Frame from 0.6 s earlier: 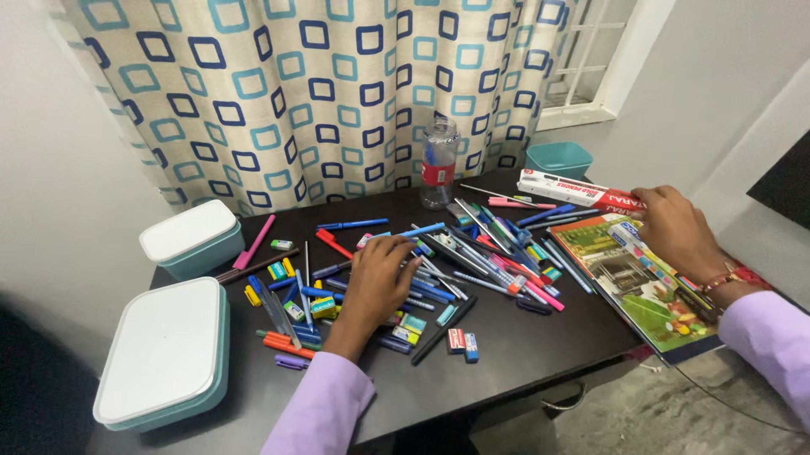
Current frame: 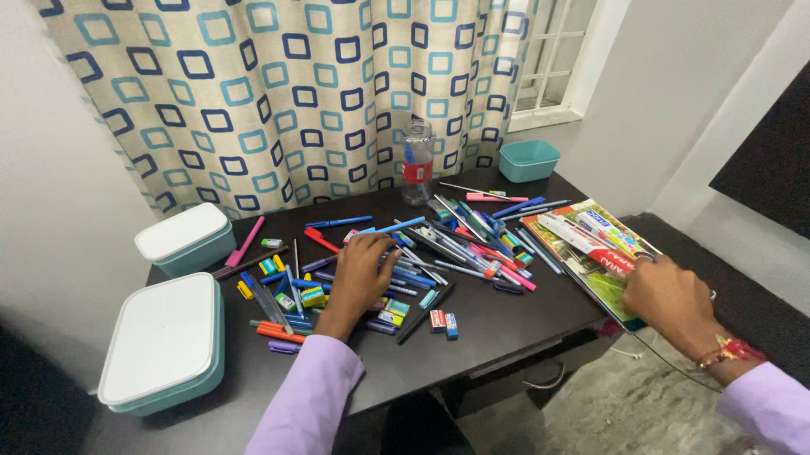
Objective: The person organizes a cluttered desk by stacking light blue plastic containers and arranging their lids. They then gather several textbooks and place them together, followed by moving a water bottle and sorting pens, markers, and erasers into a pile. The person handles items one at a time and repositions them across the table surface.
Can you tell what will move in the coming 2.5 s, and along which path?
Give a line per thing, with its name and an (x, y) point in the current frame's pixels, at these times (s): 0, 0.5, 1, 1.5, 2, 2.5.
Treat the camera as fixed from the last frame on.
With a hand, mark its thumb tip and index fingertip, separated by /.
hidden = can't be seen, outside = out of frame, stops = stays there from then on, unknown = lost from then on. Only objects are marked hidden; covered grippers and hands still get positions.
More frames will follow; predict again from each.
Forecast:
red and white Nataraj box: (595, 249) (604, 257) (607, 255) (607, 253) (608, 253) (615, 255)
right hand: (628, 279)/(642, 275) (621, 289)/(644, 289) (623, 280)/(651, 250) (619, 270)/(633, 244) (620, 269)/(629, 240) (583, 295)/(578, 263)

